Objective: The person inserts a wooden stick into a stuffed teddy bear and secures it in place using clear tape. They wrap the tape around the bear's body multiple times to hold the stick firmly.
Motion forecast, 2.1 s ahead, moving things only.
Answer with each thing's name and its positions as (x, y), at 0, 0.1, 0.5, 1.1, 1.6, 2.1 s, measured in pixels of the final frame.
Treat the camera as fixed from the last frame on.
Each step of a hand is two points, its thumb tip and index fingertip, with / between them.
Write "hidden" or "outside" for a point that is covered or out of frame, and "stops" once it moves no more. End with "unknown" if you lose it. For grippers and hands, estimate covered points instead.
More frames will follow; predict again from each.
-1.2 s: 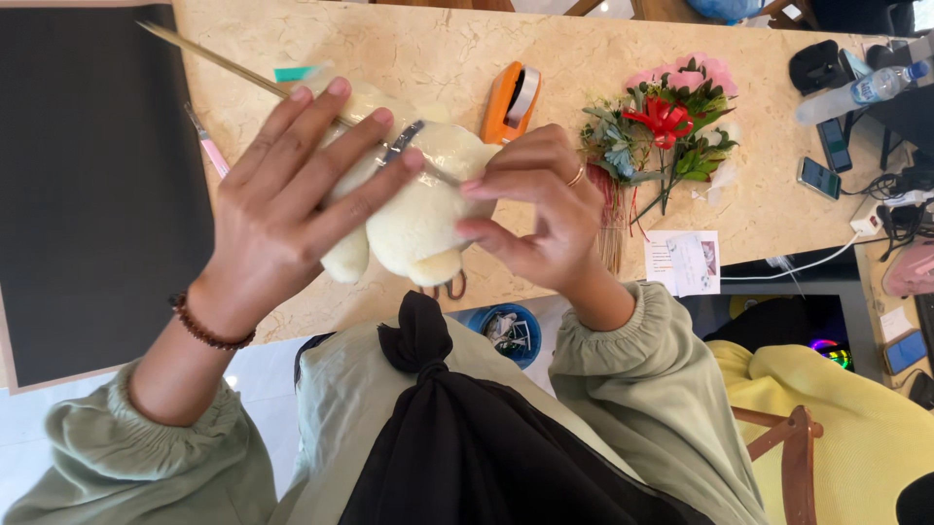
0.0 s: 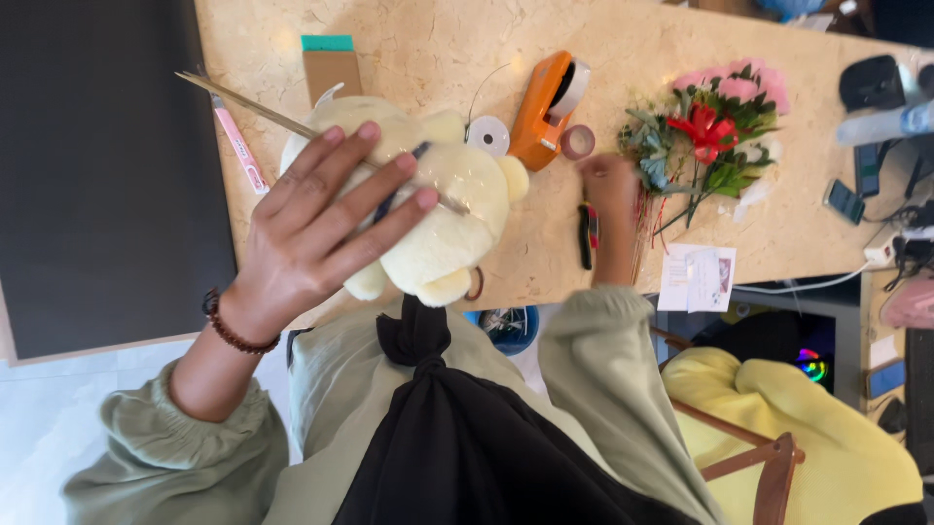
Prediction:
cream teddy bear: (403, 197) (415, 200) (424, 254) (407, 257) (391, 231) (391, 190)
long wooden stick: (321, 140) (332, 141) (346, 192) (283, 209) (299, 178) (312, 154)
left hand: (407, 178)/(429, 184) (422, 191)/(446, 202) (446, 248)/(477, 269) (436, 273)/(445, 297) (395, 227)/(402, 243) (384, 178)/(412, 170)
right hand: (591, 179)/(584, 170) (624, 142)/(610, 132) (547, 264)/(530, 246) (453, 321)/(491, 170) (508, 323)/(481, 217) (574, 134)/(577, 126)

